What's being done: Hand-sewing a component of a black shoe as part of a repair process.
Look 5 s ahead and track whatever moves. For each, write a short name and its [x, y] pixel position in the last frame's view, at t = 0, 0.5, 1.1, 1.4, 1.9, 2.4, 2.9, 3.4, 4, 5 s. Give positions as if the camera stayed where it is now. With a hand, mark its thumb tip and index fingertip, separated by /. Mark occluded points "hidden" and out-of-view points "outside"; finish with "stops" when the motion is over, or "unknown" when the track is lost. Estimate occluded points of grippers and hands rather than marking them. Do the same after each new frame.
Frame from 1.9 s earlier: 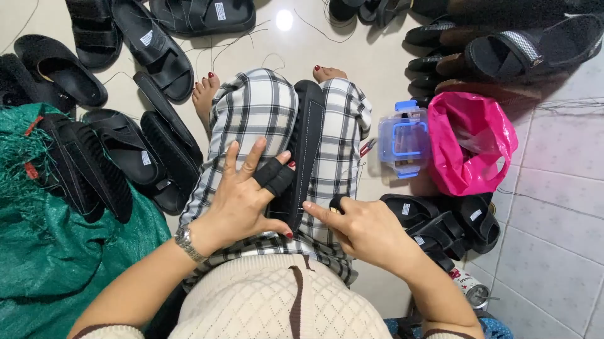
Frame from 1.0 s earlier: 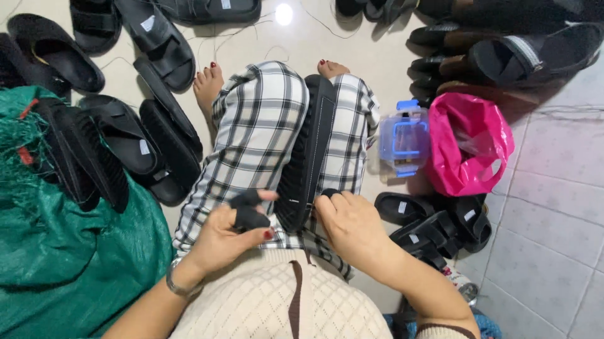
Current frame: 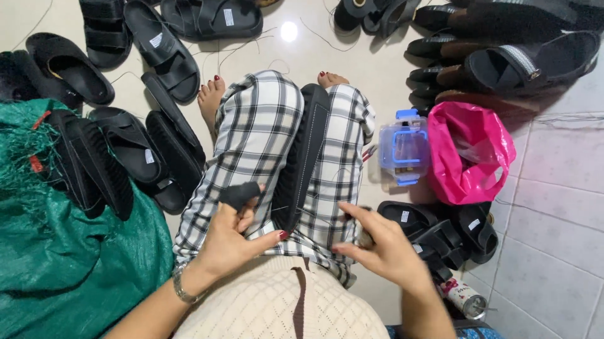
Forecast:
stitching awl: [361, 239] [325, 246] [436, 200] [330, 219] [347, 195] [348, 212] [327, 208] [325, 207] [315, 203] [315, 215]
thin sewing thread: [307, 212] [308, 233] [282, 201] [301, 211] [310, 208] [287, 209] [285, 200] [285, 200] [285, 200] [295, 215]
left hand: [275, 237]/[261, 186] [304, 235]/[285, 190] [204, 187]/[189, 210] [267, 217]/[254, 226] [282, 227]/[253, 246] [169, 162]/[148, 164] [288, 233]/[293, 163] [294, 233]/[297, 169] [277, 233]/[275, 220] [294, 228]/[281, 218]
right hand: [336, 252]/[341, 205] [324, 246]/[337, 239] [435, 160]/[429, 173] [317, 222]/[312, 188] [330, 189]/[329, 191] [348, 218]/[334, 189] [330, 218]/[310, 199] [328, 216]/[305, 202] [324, 209]/[325, 206] [325, 224]/[308, 201]

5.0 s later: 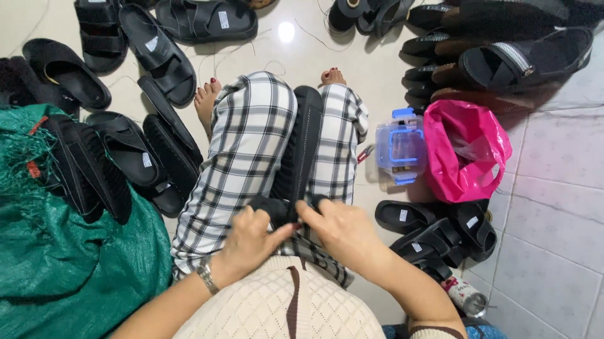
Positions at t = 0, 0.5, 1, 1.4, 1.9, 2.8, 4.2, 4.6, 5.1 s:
black sandal with white stitching: [297, 155] [298, 160] [300, 160] [298, 159] [297, 158] [294, 162] [301, 160] [300, 166] [293, 177]
stitching awl: [310, 216] [335, 215] [329, 213] [333, 214] [330, 217] [339, 220] [310, 193] [310, 198] [383, 207]
thin sewing thread: [289, 217] [297, 205] [302, 206] [303, 207] [303, 207] [284, 215] hidden hidden [280, 220]
left hand: [289, 228]/[276, 219] [305, 235]/[284, 177] [298, 232]/[282, 186] [298, 230]/[281, 186] [299, 230]/[281, 188] [266, 265]/[258, 271] [288, 234]/[280, 201] [286, 243]/[278, 214] [129, 181]/[106, 177]
right hand: [320, 224]/[302, 202] [315, 218]/[312, 212] [318, 215]/[319, 206] [322, 211]/[323, 208] [321, 215]/[320, 209] [317, 224]/[317, 219] [290, 191]/[309, 192] [288, 196]/[309, 198] [378, 216]/[369, 193]

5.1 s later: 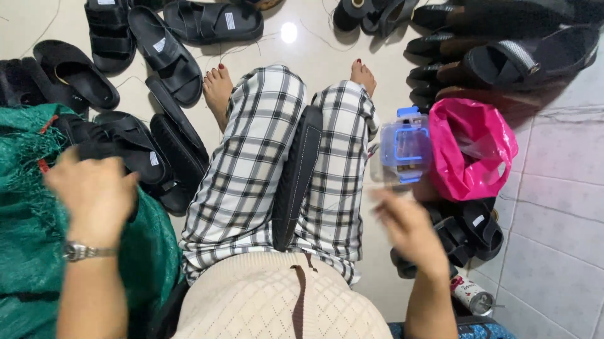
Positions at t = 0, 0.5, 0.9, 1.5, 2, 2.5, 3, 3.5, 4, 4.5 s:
stitching awl: [387, 208] [315, 223] [313, 222] [309, 226] [304, 216] [300, 227] [340, 231] [341, 225] [432, 212] [340, 218]
thin sewing thread: [283, 220] [281, 216] [281, 216] [281, 216] [281, 216] [282, 229] [298, 218] [305, 216] [280, 211] [284, 214]
left hand: [135, 179]/[112, 175] [278, 245]/[285, 170] [277, 244]/[285, 172] [281, 250]/[289, 181] [262, 247]/[262, 243] [285, 239]/[268, 231] [286, 237]/[266, 180] [302, 238]/[287, 180] [193, 191]/[177, 198] [224, 219]/[225, 190]
right hand: [382, 217]/[373, 194] [322, 231]/[300, 211] [325, 231]/[299, 211] [318, 236]/[296, 219] [311, 221]/[314, 221] [306, 238]/[296, 214] [321, 231]/[318, 216] [332, 223]/[329, 219] [417, 186]/[419, 179] [326, 225]/[325, 227]

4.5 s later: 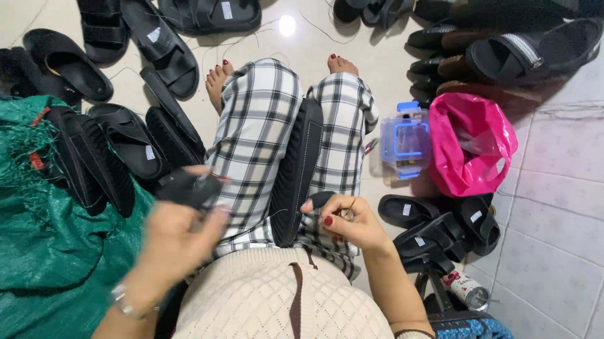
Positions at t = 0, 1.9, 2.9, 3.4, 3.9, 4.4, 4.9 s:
stitching awl: [342, 214] [322, 212] [314, 212] [310, 207] [306, 204] [342, 223] [328, 227]
thin sewing thread: [285, 211] hidden [285, 206] [285, 206] [288, 207] [292, 206] [305, 218]
right hand: [328, 222]/[327, 223] [328, 220]/[309, 197] [330, 223]/[303, 201] [316, 211]/[309, 200] [316, 211]/[308, 201] [330, 234]/[329, 205] [336, 224]/[327, 216]

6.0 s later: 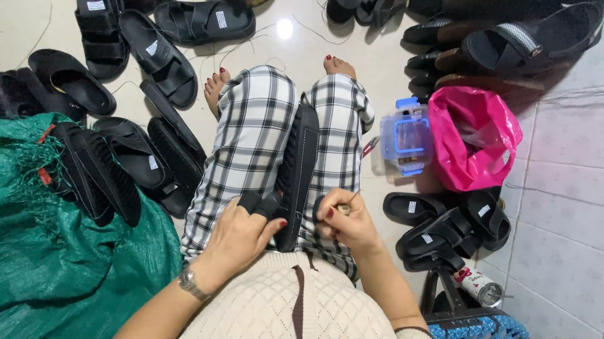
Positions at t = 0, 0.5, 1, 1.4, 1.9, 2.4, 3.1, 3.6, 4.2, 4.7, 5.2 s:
stitching awl: [341, 209] [379, 178] [321, 209] [318, 208] [310, 207] [304, 206] [339, 216] [338, 218] [352, 216] [331, 183] [302, 150]
thin sewing thread: [298, 214] [282, 199] [276, 206] [276, 206] [276, 206] [283, 209] [298, 215] [287, 205] [294, 208] [296, 204] [288, 203]
left hand: [279, 224]/[270, 216] [176, 208]/[170, 212] [276, 234]/[276, 160] [286, 233]/[288, 166] [280, 228]/[268, 202] [286, 220]/[281, 207] [301, 236]/[280, 179] [264, 207]/[258, 209] [263, 253]/[269, 245] [250, 244]/[229, 261] [290, 229]/[277, 212]
right hand: [328, 213]/[328, 215] [364, 186]/[369, 158] [328, 219]/[306, 199] [332, 221]/[305, 198] [318, 211]/[307, 196] [313, 207]/[309, 199] [317, 230]/[319, 232] [343, 199]/[342, 194] [331, 224]/[329, 222] [317, 179]/[320, 184] [283, 149]/[309, 105]

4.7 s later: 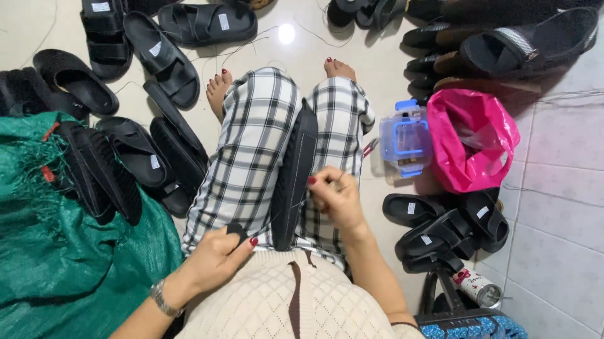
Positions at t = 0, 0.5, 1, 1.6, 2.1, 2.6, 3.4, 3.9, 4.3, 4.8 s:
stitching awl: [332, 185] [304, 151] [394, 196] [321, 210] [321, 209] [309, 211] [355, 241] [351, 228] [323, 224] [333, 212]
thin sewing thread: [296, 204] [289, 203] [282, 202] [278, 208] [278, 208] [278, 208] [300, 211] [307, 211] [300, 211] [302, 207]
left hand: [250, 244]/[229, 260] [290, 230]/[278, 213] [181, 168]/[167, 181] [283, 236]/[288, 157] [285, 237]/[289, 162] [282, 231]/[277, 180] [300, 230]/[276, 205] [305, 239]/[280, 201] [279, 212]/[278, 200] [271, 227]/[253, 230]
right hand: [318, 181]/[321, 185] [285, 150]/[311, 107] [382, 205]/[383, 191] [332, 221]/[309, 201] [335, 223]/[306, 200] [312, 214]/[302, 203] [352, 237]/[328, 215] [336, 238]/[328, 238] [327, 219]/[325, 213] [321, 214]/[318, 194]

